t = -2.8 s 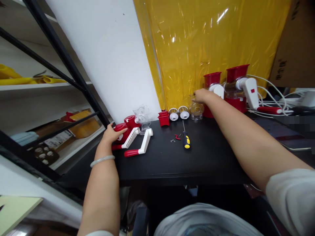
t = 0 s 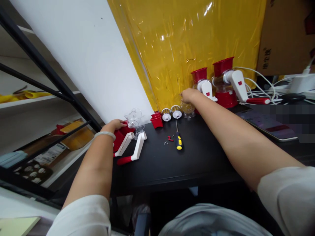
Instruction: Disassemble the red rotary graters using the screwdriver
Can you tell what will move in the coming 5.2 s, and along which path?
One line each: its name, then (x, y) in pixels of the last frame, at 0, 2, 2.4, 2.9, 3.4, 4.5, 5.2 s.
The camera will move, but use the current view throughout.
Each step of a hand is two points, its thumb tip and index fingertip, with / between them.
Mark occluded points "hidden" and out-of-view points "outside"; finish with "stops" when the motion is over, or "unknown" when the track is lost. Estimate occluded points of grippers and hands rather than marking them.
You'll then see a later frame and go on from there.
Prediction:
black and yellow screwdriver: (179, 137) (186, 102) (185, 106) (182, 106) (184, 106) (190, 102) (189, 101)
white crank with red grip: (138, 149) hidden (151, 129) (174, 140) (160, 138) (149, 131) (151, 131)

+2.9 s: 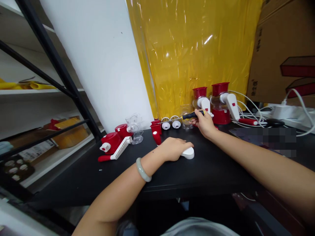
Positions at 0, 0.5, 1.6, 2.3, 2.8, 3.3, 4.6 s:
black and yellow screwdriver: (183, 117) (185, 117) (191, 114) (190, 113) (190, 113) (189, 115) (187, 115)
white crank with red grip: (173, 149) (160, 145) (151, 136) (152, 136) stops
left hand: (182, 151)/(192, 149) (167, 149)/(174, 143) (158, 126)/(154, 122) (160, 127)/(156, 124) stops
right hand: (193, 109)/(195, 113) (195, 109)/(198, 113) (206, 106)/(206, 109) (206, 105)/(206, 109) (204, 105)/(206, 109) (203, 105)/(205, 110) (202, 104)/(200, 112)

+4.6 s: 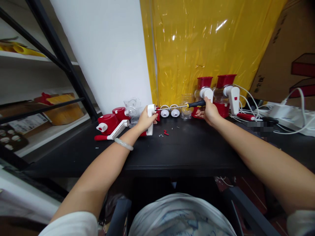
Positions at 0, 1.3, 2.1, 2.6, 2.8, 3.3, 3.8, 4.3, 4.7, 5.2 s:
left hand: (158, 115)/(156, 108) (156, 115)/(154, 108) (154, 116)/(153, 108) (154, 116)/(154, 107) (154, 116)/(154, 107) (155, 117)/(153, 111) (155, 117)/(152, 113) (153, 114)/(152, 107) (155, 117)/(155, 108) (155, 117)/(155, 108)
right hand: (204, 94)/(201, 102) (201, 96)/(197, 105) (200, 94)/(198, 103) (202, 93)/(198, 102) (202, 93)/(199, 102) (201, 93)/(200, 102) (201, 93)/(200, 102) (200, 99)/(196, 104) (204, 96)/(200, 104) (202, 94)/(201, 105)

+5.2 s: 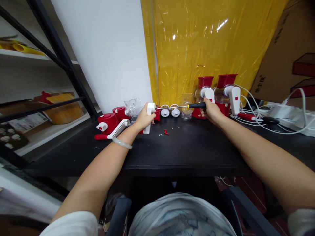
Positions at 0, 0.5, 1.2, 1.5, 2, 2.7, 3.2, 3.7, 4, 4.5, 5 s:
left hand: (155, 116)/(156, 107) (155, 116)/(155, 107) (156, 116)/(152, 113) (155, 116)/(152, 114) (155, 114)/(153, 107) stops
right hand: (203, 94)/(201, 105) (205, 92)/(201, 105) (207, 91)/(205, 105) (205, 93)/(206, 105) (198, 100)/(200, 106) (197, 100)/(201, 109) (199, 99)/(200, 108) (198, 102)/(200, 107) (197, 103)/(201, 109) (200, 101)/(201, 108) (201, 97)/(202, 105)

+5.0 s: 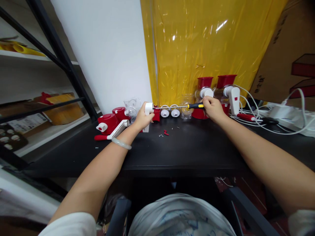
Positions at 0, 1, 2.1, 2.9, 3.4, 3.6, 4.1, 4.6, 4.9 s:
right hand: (201, 98)/(202, 106) (202, 98)/(203, 105) (194, 103)/(199, 112) (200, 101)/(202, 110) (199, 103)/(201, 109) (199, 102)/(200, 107) (194, 101)/(196, 111) (197, 100)/(199, 110) (198, 101)/(201, 109)

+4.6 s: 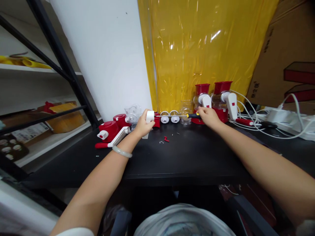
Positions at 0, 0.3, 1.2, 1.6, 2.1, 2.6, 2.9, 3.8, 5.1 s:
white crank with red grip: (146, 127) (146, 130) (146, 128) (146, 127) (146, 129) (147, 132) (147, 133) (148, 130) (148, 134)
right hand: (195, 107)/(198, 116) (196, 108)/(200, 115) (193, 108)/(196, 108) (192, 108)/(195, 118) (194, 110)/(195, 120) (193, 108)/(197, 118) (192, 108)/(198, 116) (199, 105)/(199, 110) unknown

